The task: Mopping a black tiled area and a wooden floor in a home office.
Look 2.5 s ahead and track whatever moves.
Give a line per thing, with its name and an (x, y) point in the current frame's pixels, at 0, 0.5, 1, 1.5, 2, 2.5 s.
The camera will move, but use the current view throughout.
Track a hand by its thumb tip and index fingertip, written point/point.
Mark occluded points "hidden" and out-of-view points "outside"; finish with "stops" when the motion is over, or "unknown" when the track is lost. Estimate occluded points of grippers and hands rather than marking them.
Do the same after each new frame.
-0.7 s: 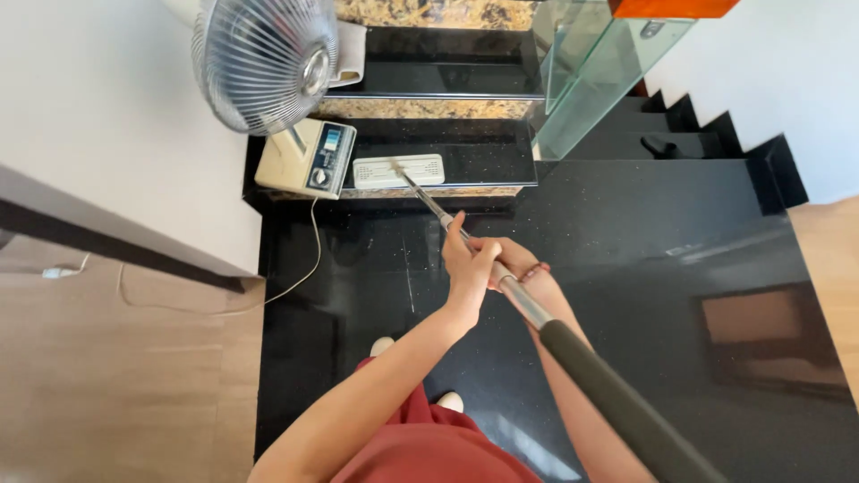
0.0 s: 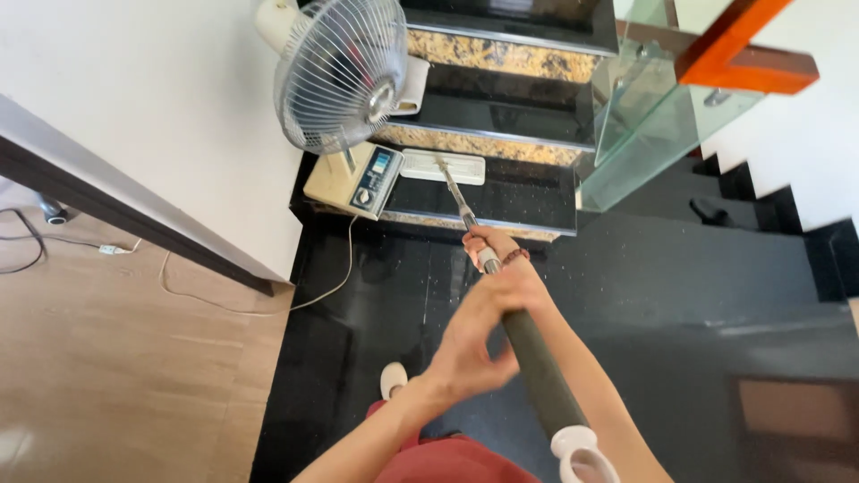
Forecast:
flat mop with metal handle: (487, 258) (514, 235) (564, 269) (639, 314) (629, 236) (608, 247)
left hand: (506, 338)/(531, 299) (626, 330)/(604, 332) (732, 396)/(713, 400) outside (825, 334)/(816, 327) (683, 259)/(670, 263)
right hand: (470, 226)/(470, 235) (480, 213)/(487, 219) (507, 234)/(517, 241) (567, 265)/(584, 273) (560, 208)/(566, 213) (553, 212)/(560, 218)

